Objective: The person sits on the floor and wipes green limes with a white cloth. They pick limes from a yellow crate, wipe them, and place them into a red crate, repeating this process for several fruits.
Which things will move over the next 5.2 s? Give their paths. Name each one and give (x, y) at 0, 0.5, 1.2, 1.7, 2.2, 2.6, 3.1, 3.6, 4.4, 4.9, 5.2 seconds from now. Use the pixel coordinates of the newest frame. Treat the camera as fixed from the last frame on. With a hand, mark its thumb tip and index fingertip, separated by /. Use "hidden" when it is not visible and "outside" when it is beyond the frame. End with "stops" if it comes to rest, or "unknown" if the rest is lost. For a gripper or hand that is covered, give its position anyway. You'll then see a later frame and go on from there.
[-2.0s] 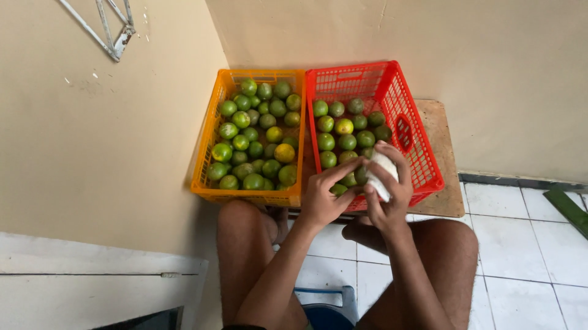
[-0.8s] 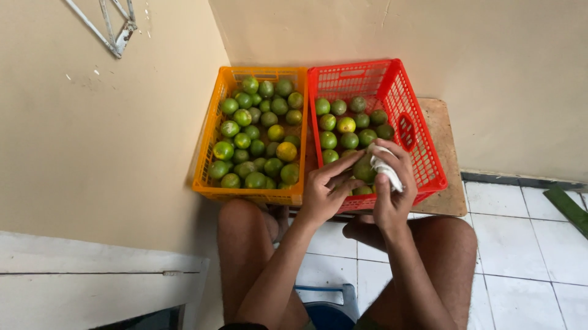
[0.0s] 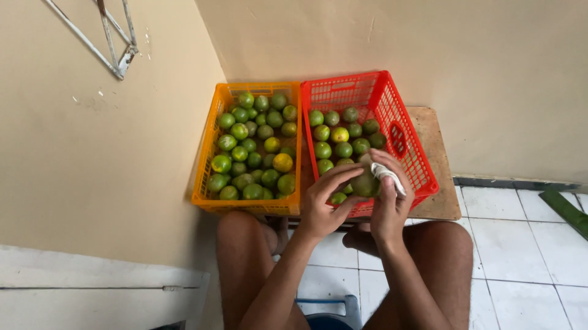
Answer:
white cloth: (388, 178) (371, 179) (359, 178) (365, 181) (352, 183) (360, 176) (361, 170) (362, 185) (362, 185) (361, 179) (359, 182)
dull green lime: (365, 182) (351, 178) (342, 178) (345, 178) (341, 172) (341, 172) (343, 180) (344, 186) (346, 186) (343, 182) (341, 183)
left hand: (365, 195)/(361, 169) (353, 189)/(348, 162) (350, 188)/(341, 166) (354, 190)/(343, 170) (343, 186)/(336, 168) (343, 180)/(338, 168) (346, 194)/(342, 170) (351, 198)/(347, 174) (349, 201)/(345, 176) (346, 198)/(340, 172) (347, 197)/(341, 171)
right hand: (390, 179)/(372, 159) (367, 190)/(361, 164) (348, 182)/(348, 162) (354, 185)/(352, 165) (340, 188)/(332, 175) (356, 191)/(358, 162) (362, 171)/(349, 151) (351, 193)/(343, 173) (351, 194)/(346, 171) (353, 193)/(349, 163) (346, 194)/(341, 170)

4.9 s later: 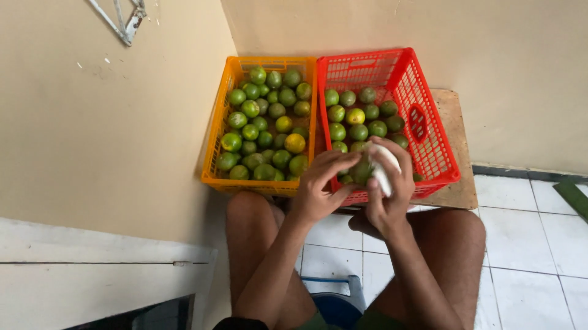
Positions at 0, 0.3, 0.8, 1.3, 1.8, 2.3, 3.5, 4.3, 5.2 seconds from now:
white cloth: (384, 166) (380, 169) (384, 155) (399, 183) (380, 210) (392, 218) (380, 197) (387, 201) (376, 180)
dull green lime: (362, 169) (360, 169) (366, 169) (369, 176) (368, 191) (368, 220) (357, 191) (363, 192) (353, 186)
left hand: (363, 184)/(359, 157) (364, 184)/(360, 156) (375, 185)/(365, 148) (378, 191)/(355, 142) (358, 208)/(366, 180) (367, 224)/(375, 197) (362, 202)/(356, 179) (368, 209)/(361, 183) (360, 197)/(352, 170)
right hand: (374, 180)/(371, 148) (366, 181)/(361, 155) (398, 162)/(374, 142) (396, 194)/(387, 154) (349, 216)/(352, 198) (386, 238)/(369, 185) (364, 204)/(350, 179) (369, 214)/(362, 186) (373, 196)/(354, 169)

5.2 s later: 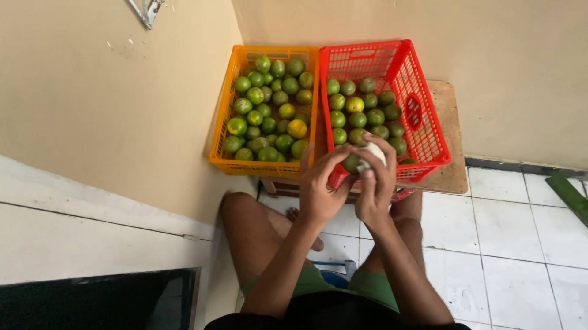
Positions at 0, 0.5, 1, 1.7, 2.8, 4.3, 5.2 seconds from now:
white cloth: (373, 155) (368, 162) (373, 168) (369, 160) (387, 162) (389, 173) (386, 164)
dull green lime: (353, 162) (351, 163) (350, 161) (351, 168) (360, 159) (367, 173) (363, 174)
left hand: (359, 174)/(352, 148) (358, 176)/(349, 148) (353, 174)/(344, 146) (358, 182)/(352, 153) (363, 174)/(355, 142) (361, 181)/(365, 160) (370, 187)/(368, 163)
right hand: (370, 169)/(354, 146) (368, 169)/(355, 150) (372, 166)/(360, 150) (372, 160)/(364, 128) (375, 160)/(377, 133) (373, 182)/(363, 152) (382, 156)/(372, 143)

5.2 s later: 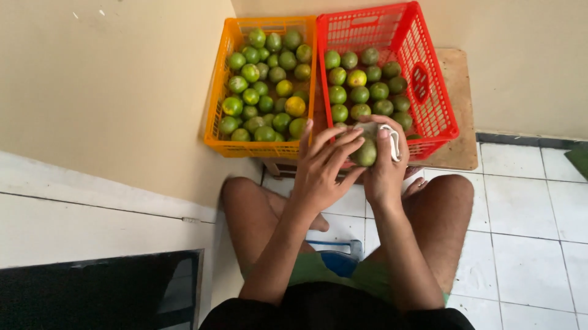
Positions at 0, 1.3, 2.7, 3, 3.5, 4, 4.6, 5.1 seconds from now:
white cloth: (388, 139) (382, 129) (396, 134) (378, 126) (388, 131) (374, 103) (385, 52) (383, 53)
dull green lime: (363, 150) (377, 146) (372, 135) (377, 152) (376, 126) (350, 105) hidden hidden
left hand: (370, 164)/(367, 139) (382, 161)/(377, 123) (380, 150)/(380, 120) (376, 170)/(377, 134) (374, 140)/(373, 124) (335, 126)/(337, 96) (262, 109)/(258, 100) (255, 104)/(251, 97)
right hand: (383, 131)/(372, 117) (390, 127)/(374, 118) (398, 127)/(385, 113) (399, 129)/(371, 111) (363, 148)/(364, 110) (344, 118)/(348, 85) (394, 57)/(388, 43) (400, 48)/(395, 50)

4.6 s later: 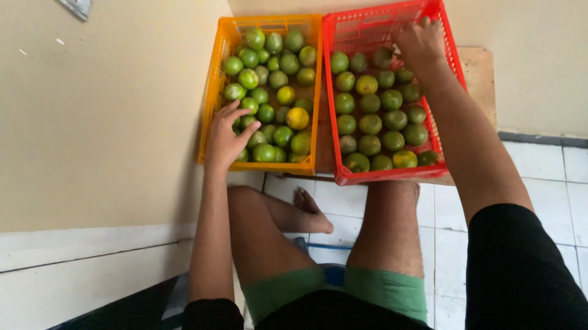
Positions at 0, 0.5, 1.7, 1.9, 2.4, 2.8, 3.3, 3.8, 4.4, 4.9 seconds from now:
white cloth: (396, 50) (394, 49) (419, 124) stops
left hand: (258, 124)/(254, 112) (251, 117)/(246, 108) (238, 114)/(227, 102) (240, 113)/(230, 105) (247, 121)/(234, 106) (250, 123)/(234, 118) (248, 125)/(233, 108) (234, 121)/(229, 102) (243, 122)/(232, 101) (239, 121)/(234, 104)
right hand: (406, 55)/(400, 40) (413, 44)/(408, 47) (412, 134)/(404, 110) (411, 132)/(404, 109) (410, 128)/(410, 110) stops

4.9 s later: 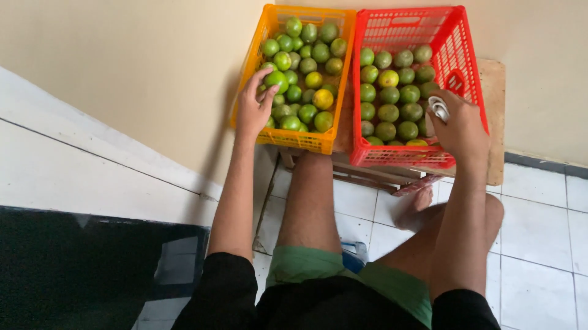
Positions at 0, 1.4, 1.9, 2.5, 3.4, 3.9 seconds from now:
white cloth: (438, 109) (442, 102) (403, 136) (405, 138) (400, 150) (410, 153)
bright green lime: (276, 82) (267, 86) (378, 123) (382, 146) (376, 147) (385, 154)
left hand: (276, 86)/(273, 71) (265, 82)/(268, 75) (383, 140)/(372, 103) (378, 160)/(380, 124) (376, 163)/(380, 126) (384, 169)/(393, 136)
right hand: (428, 111)/(431, 95) (430, 108)/(436, 87) (399, 149)/(388, 108) (406, 132)/(393, 115) (382, 151)/(385, 128) (396, 154)/(394, 128)

